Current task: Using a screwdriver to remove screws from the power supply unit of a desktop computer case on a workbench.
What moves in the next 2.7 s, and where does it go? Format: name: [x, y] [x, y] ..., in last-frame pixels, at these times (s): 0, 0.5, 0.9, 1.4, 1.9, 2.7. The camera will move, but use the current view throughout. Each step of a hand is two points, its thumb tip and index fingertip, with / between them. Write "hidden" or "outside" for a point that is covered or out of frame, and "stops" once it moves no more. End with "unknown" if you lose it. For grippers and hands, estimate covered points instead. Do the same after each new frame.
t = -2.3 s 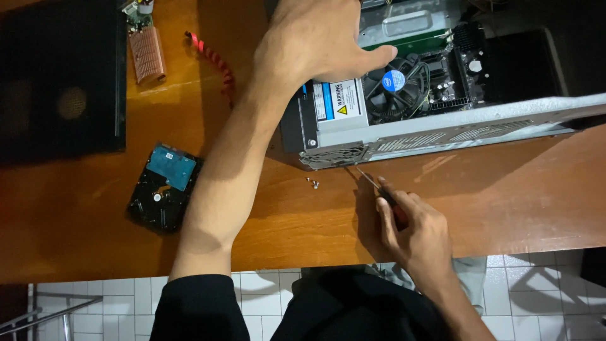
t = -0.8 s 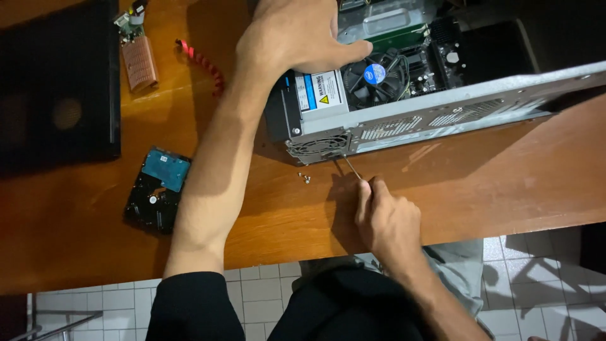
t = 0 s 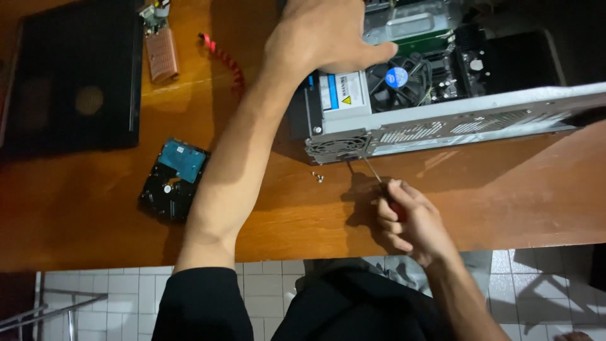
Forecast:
red and black screwdriver: [386, 190] [415, 200] [414, 197] [419, 202] [423, 203] [416, 218]
small silver screw: hidden hidden [275, 145] [298, 184] [368, 209] [378, 213]
right hand: [389, 183]/[392, 202] [407, 209]/[411, 200] [407, 205]/[409, 194] [411, 210]/[413, 200] [419, 206]/[412, 193] [406, 225]/[398, 210]

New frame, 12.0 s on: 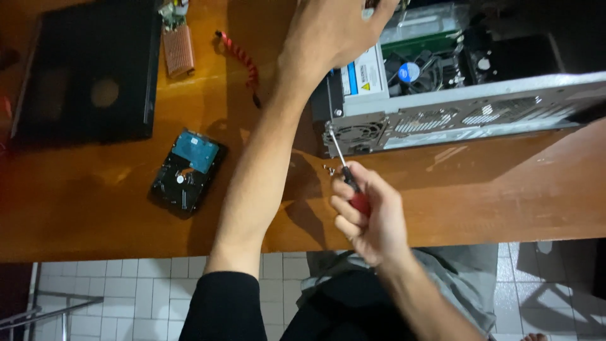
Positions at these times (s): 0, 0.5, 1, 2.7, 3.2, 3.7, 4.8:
red and black screwdriver: [350, 180] [355, 172] [347, 171] [339, 184] [337, 188] [338, 181] [353, 182]
right hand: [353, 168]/[354, 181] [362, 158]/[343, 173] [346, 178]/[340, 147] [332, 174]/[333, 160] [324, 208]/[331, 159] [344, 203]/[323, 192] [360, 194]/[357, 205]

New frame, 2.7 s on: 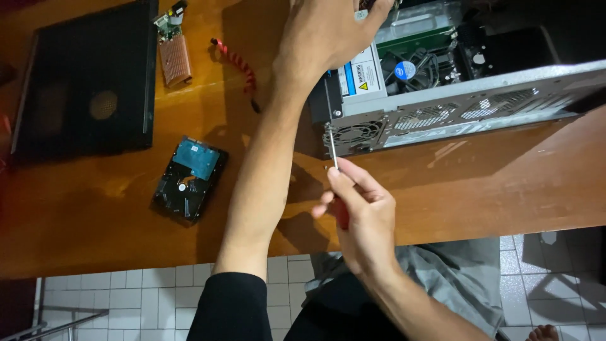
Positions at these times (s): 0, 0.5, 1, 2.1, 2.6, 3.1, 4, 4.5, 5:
red and black screwdriver: [338, 184] [336, 188] [337, 181] [352, 182] [354, 182] [352, 181] [343, 178] [350, 172] [345, 172]
right hand: [331, 174]/[331, 160] [324, 209]/[329, 160] [344, 203]/[322, 193] [360, 193]/[357, 204] [349, 197]/[361, 195] [349, 189]/[347, 194] [348, 169]/[336, 176] [340, 165]/[349, 178] [338, 168]/[343, 173]

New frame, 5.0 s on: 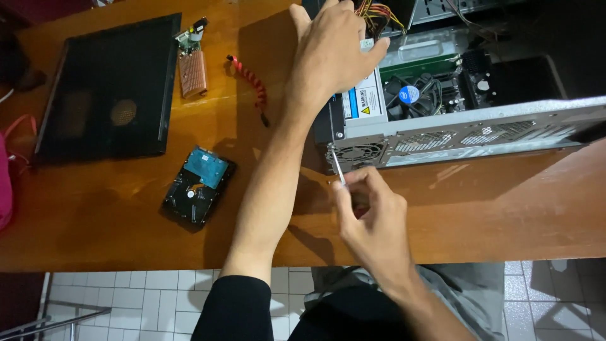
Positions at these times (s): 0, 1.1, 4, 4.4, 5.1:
red and black screwdriver: [346, 189] [350, 196] [350, 188] [420, 202] [428, 198]
left hand: [388, 35]/[352, 56] [384, 37]/[359, 44] unknown
right hand: [338, 184]/[343, 189] [355, 176]/[340, 178] [349, 175]/[350, 176] [411, 200]/[401, 191] [425, 207]/[421, 190]

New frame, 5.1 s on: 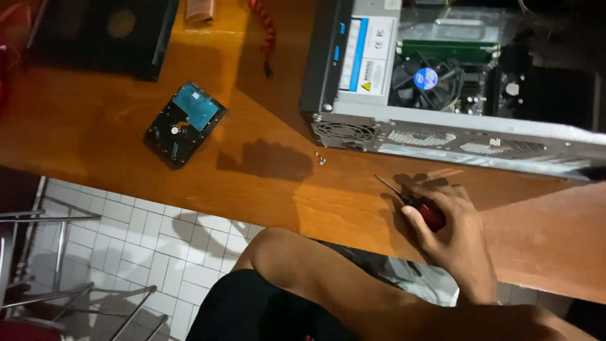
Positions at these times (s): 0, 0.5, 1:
right hand: [405, 210]/[408, 191] [407, 260]/[410, 197] [405, 214]/[406, 200]

